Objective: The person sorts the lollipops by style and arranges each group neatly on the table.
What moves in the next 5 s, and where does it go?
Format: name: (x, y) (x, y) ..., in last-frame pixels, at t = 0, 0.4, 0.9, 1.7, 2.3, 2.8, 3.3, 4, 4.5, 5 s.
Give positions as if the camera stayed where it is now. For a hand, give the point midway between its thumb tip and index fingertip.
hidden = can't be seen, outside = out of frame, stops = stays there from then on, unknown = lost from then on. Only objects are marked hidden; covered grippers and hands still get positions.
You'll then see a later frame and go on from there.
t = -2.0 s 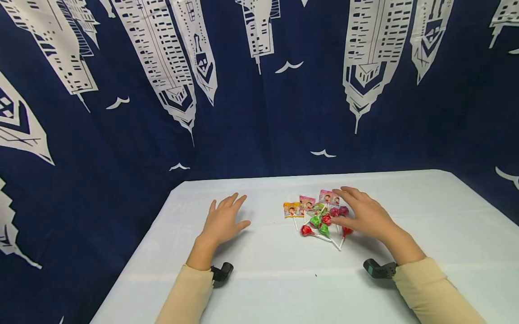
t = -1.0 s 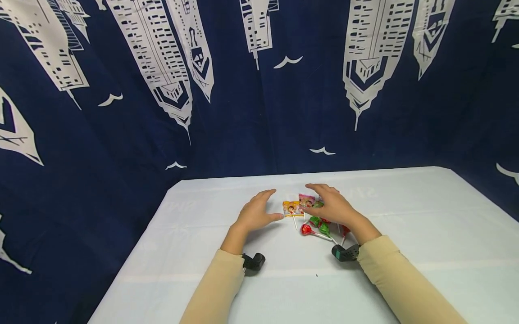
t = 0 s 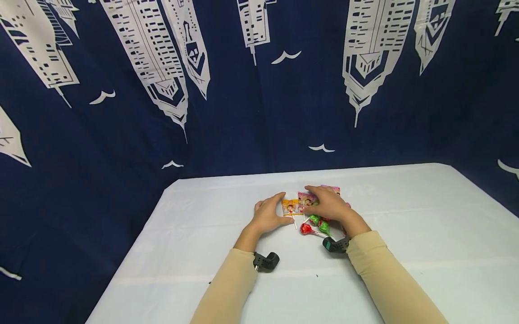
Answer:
flat lollipop in orange wrapper: (293, 208) (291, 208) (291, 208) (289, 206) (282, 202) (263, 201) (248, 201) (236, 205) stops
left hand: (295, 205) (295, 206) (295, 207) (293, 205) (286, 199) (267, 197) (251, 198) (238, 201) (236, 204) (235, 205)

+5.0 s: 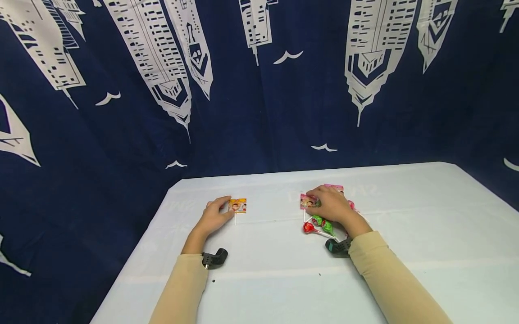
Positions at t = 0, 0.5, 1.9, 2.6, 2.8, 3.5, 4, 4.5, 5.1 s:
flat lollipop in pink wrapper: (308, 202) (308, 202) (304, 196) (284, 195) (277, 198) (261, 205) (255, 205) stops
right hand: (312, 202) (312, 202) (308, 198) (288, 196) (281, 198) (265, 204) (260, 205) stops

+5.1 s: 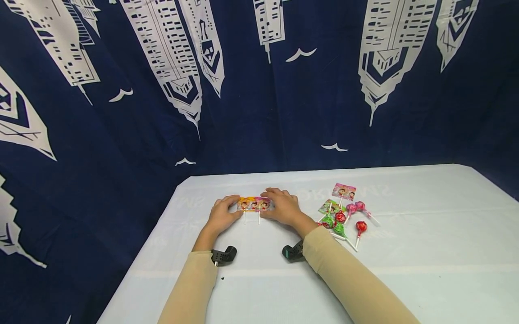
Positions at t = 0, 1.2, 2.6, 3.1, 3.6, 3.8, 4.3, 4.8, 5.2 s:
right hand: (266, 204) (306, 176) (352, 186) (349, 189) (350, 191) (350, 192) (348, 193) (348, 190) (343, 185)

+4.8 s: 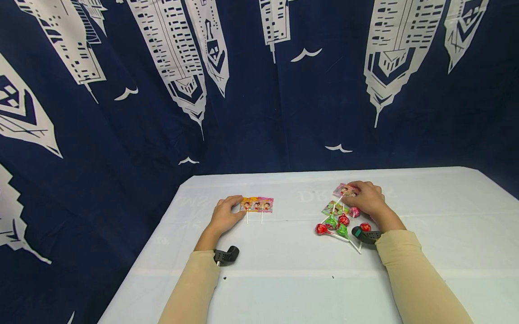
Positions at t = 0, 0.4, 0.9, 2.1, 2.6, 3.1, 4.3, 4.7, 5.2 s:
flat lollipop in pink wrapper: (345, 192) (342, 187) (332, 181) (300, 196) (295, 205) (292, 210) (283, 207) stops
right hand: (352, 192) (347, 186) (337, 181) (303, 196) (297, 205) (296, 209) (288, 206) stops

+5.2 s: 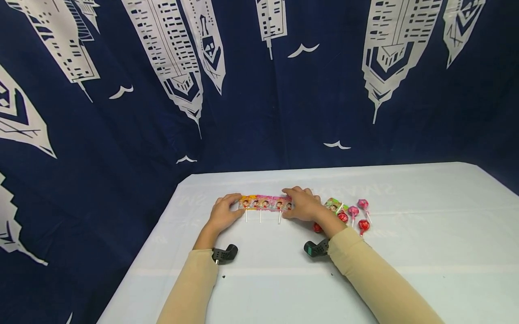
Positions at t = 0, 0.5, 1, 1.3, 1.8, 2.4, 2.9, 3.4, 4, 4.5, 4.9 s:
flat lollipop in green wrapper: (336, 206) (336, 206) (336, 206) (336, 206) (332, 207) (332, 207) (332, 206) (331, 206) (330, 198) (328, 191) (317, 189)
right hand: (289, 203) (308, 195) (325, 199) (328, 201) (334, 205) (334, 206) (334, 207) (334, 206) (331, 197) (329, 191) (318, 189)

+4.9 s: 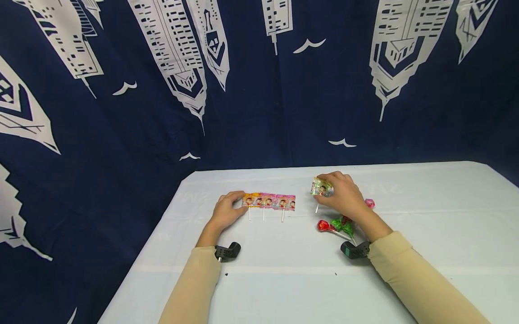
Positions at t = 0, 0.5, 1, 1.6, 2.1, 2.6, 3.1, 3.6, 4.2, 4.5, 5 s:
flat lollipop in green wrapper: (322, 188) (307, 192) (305, 195) (305, 201) stops
right hand: (322, 187) (308, 191) (305, 195) (305, 200) (304, 200) (304, 196) (306, 188) (306, 183) (320, 189) (332, 196) (340, 207)

